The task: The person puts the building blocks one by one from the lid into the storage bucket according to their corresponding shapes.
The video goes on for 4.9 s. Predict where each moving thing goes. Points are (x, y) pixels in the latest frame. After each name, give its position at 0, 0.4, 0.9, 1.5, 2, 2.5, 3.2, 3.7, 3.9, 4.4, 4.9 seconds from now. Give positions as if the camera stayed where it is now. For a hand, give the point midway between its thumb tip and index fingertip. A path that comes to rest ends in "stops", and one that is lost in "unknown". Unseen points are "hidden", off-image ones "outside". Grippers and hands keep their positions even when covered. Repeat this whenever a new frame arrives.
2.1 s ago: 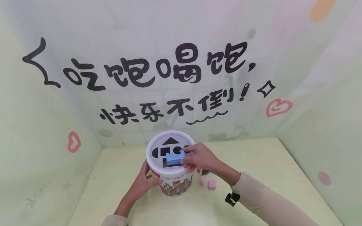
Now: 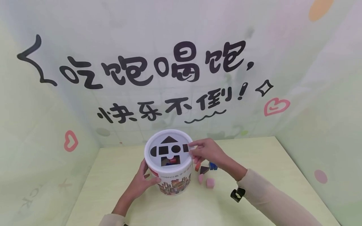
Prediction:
dark blue rectangular block: (215, 166) (215, 166) (215, 166) (215, 166) (215, 166) (215, 164) (217, 161) (214, 156) (212, 153) (208, 150) (201, 146)
right hand: (184, 150) (192, 147) (200, 149) (206, 155) (209, 161) (208, 165) (209, 163) (207, 157) (205, 155) (200, 152) (193, 149)

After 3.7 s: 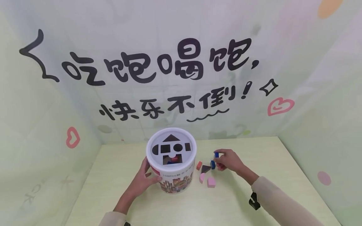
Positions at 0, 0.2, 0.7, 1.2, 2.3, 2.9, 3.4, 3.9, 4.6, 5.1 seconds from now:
dark blue rectangular block: (217, 155) (215, 153) (211, 149) (204, 146) (188, 144) (188, 143) hidden hidden hidden hidden
right hand: (209, 156) (207, 155) (202, 152) (195, 148) (181, 147) (180, 145) (183, 145) (193, 140) (204, 147) (204, 157)

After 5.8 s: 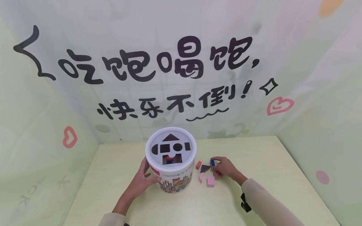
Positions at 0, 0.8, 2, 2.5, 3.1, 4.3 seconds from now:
dark blue rectangular block: (212, 163) (212, 159) (207, 147) (204, 146) (203, 144) (189, 143)
right hand: (206, 164) (205, 160) (200, 147) (198, 147) (196, 145) (182, 144)

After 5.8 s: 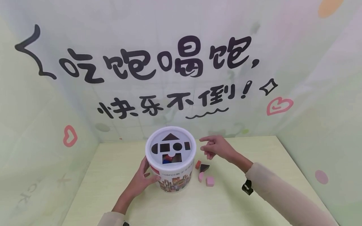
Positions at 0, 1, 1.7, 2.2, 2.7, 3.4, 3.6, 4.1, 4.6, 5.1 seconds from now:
dark brown triangular block: (204, 167) (204, 167) (202, 164) (204, 163) (206, 149) (199, 131) (197, 130) (187, 133) (179, 134) (174, 133)
right hand: (195, 145) (200, 161) (199, 165) (202, 162) (204, 148) (197, 132) (195, 130) (184, 133) (177, 134) (172, 134)

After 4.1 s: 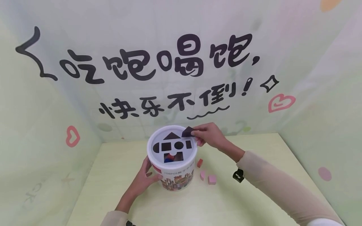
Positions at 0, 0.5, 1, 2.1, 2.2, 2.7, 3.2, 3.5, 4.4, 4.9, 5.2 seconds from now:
dark brown triangular block: (188, 132) (181, 134) (176, 133) hidden hidden hidden hidden hidden hidden hidden hidden
right hand: (186, 133) (179, 134) (173, 134) (180, 131) (182, 131) (191, 129) (194, 140) (194, 147) (195, 163) (194, 164) (197, 162)

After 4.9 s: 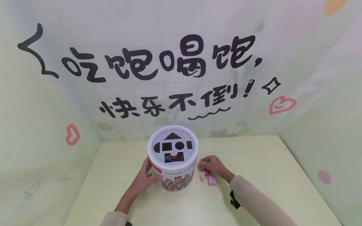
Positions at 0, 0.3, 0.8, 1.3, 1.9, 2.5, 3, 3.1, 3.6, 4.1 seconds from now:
orange-red rectangular block: (201, 163) (203, 160) (204, 156) (203, 153) (203, 151) (203, 148) (200, 143) (198, 142) (192, 141) (190, 145)
right hand: (194, 165) (197, 163) (197, 160) (196, 156) (196, 153) (198, 150) (194, 143) (192, 143) (187, 142) (185, 143)

